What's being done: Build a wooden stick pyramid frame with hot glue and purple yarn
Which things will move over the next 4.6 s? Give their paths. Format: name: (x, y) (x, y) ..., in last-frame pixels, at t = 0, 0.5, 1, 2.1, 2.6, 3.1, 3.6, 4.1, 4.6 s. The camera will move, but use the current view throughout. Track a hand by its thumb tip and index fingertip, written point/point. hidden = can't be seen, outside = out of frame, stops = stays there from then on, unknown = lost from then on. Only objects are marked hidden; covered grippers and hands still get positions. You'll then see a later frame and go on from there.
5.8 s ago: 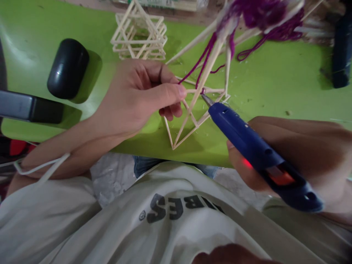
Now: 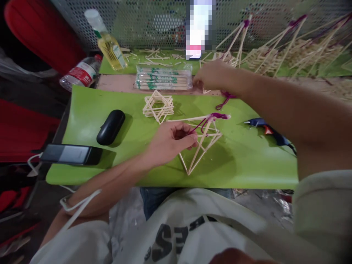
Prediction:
left hand: (204, 139)/(196, 138) (205, 139)/(197, 139) (203, 138)/(195, 138) (203, 137)/(194, 137) (201, 136)/(195, 137) (197, 136)/(193, 138) (199, 135)/(193, 136) (199, 139)/(192, 140) (205, 139)/(191, 141)
right hand: (194, 83)/(195, 77) (196, 87)/(195, 80) (193, 78)/(193, 72) (201, 87)/(201, 83) unknown

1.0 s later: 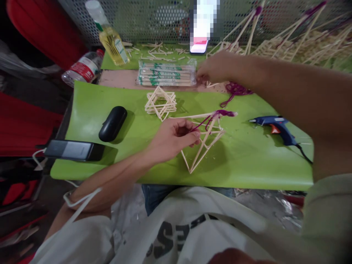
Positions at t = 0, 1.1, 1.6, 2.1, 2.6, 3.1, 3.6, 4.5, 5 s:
left hand: (207, 136)/(198, 136) (206, 136)/(197, 135) (205, 134)/(197, 135) (200, 134)/(196, 136) (202, 133)/(196, 134) (202, 137)/(195, 138) (209, 137)/(194, 139) stops
right hand: (196, 74)/(196, 67) (205, 84)/(205, 79) unknown

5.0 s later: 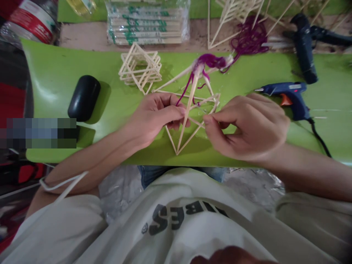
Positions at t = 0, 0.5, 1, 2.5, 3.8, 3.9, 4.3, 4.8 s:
left hand: (194, 112)/(181, 115) (190, 112)/(179, 116) (188, 113)/(180, 117) (191, 115)/(184, 114) (191, 119)/(183, 115) (193, 119)/(183, 115) (193, 115)/(182, 113) (195, 118)/(181, 114)
right hand: (207, 116)/(217, 127) (214, 111)/(226, 124) (205, 119)/(216, 128) (213, 112)/(219, 111) (205, 121)/(212, 128) (202, 124)/(211, 132) (197, 128)/(208, 134) unknown

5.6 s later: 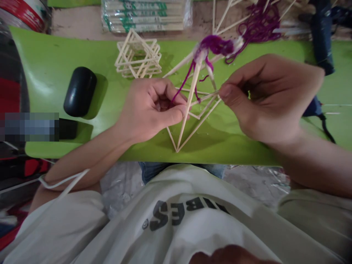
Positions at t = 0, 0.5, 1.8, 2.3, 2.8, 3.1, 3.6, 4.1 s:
small wooden stick triangle: (200, 106) (200, 107) (201, 96) (203, 98) (202, 97) (205, 99) (204, 96) (204, 96)
left hand: (191, 114)/(182, 109) (192, 113)/(183, 109) (192, 114)/(187, 106) (187, 113)/(185, 108) (186, 113)/(186, 110) (185, 113)/(186, 111) (185, 109)/(187, 108) (186, 110)/(188, 106)
right hand: (211, 94)/(226, 91) (209, 97)/(220, 96) (209, 109)/(217, 117) (206, 122)/(214, 123) (197, 122)/(208, 120) (195, 124)/(208, 120) (213, 105)/(220, 117) (211, 105)/(219, 118)

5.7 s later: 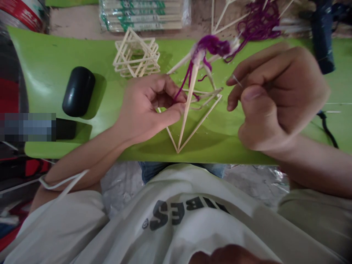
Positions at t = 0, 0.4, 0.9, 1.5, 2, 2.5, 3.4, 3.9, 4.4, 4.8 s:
wooden stick pyramid frame with purple yarn: (192, 92) (192, 92) (190, 90) (186, 86) stops
small wooden stick triangle: (201, 100) (202, 98) (202, 104) (185, 85) (184, 81) stops
thin metal pin: hidden (240, 70) (232, 85) (225, 85) (207, 100) (203, 103) (203, 101) (198, 102) (202, 98) (199, 92)
left hand: (189, 115)/(179, 104) (188, 115)/(185, 105) (187, 97)/(184, 95) (185, 101)/(179, 88) (188, 97)/(180, 88) (185, 99)/(180, 87) (185, 97)/(176, 87) stops

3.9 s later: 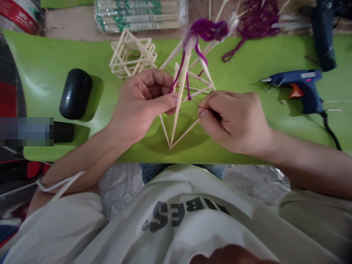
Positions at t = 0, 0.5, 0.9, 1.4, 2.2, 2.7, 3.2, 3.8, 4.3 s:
small wooden stick triangle: (181, 82) (181, 81) (180, 82) (181, 81) (182, 82) (182, 82) (182, 81) (189, 80) (189, 80)
thin metal pin: (196, 103) (200, 99) (196, 93) (197, 95) (199, 93) (200, 93) (205, 91) (217, 89) (214, 101)
right hand: (204, 113)/(205, 120) (205, 105)/(208, 115) (202, 97)/(204, 96) (206, 98)/(205, 98) (208, 97)/(206, 96) (211, 94)/(211, 98) (220, 98)/(221, 97) (212, 102)/(216, 80) (219, 109)/(218, 107)

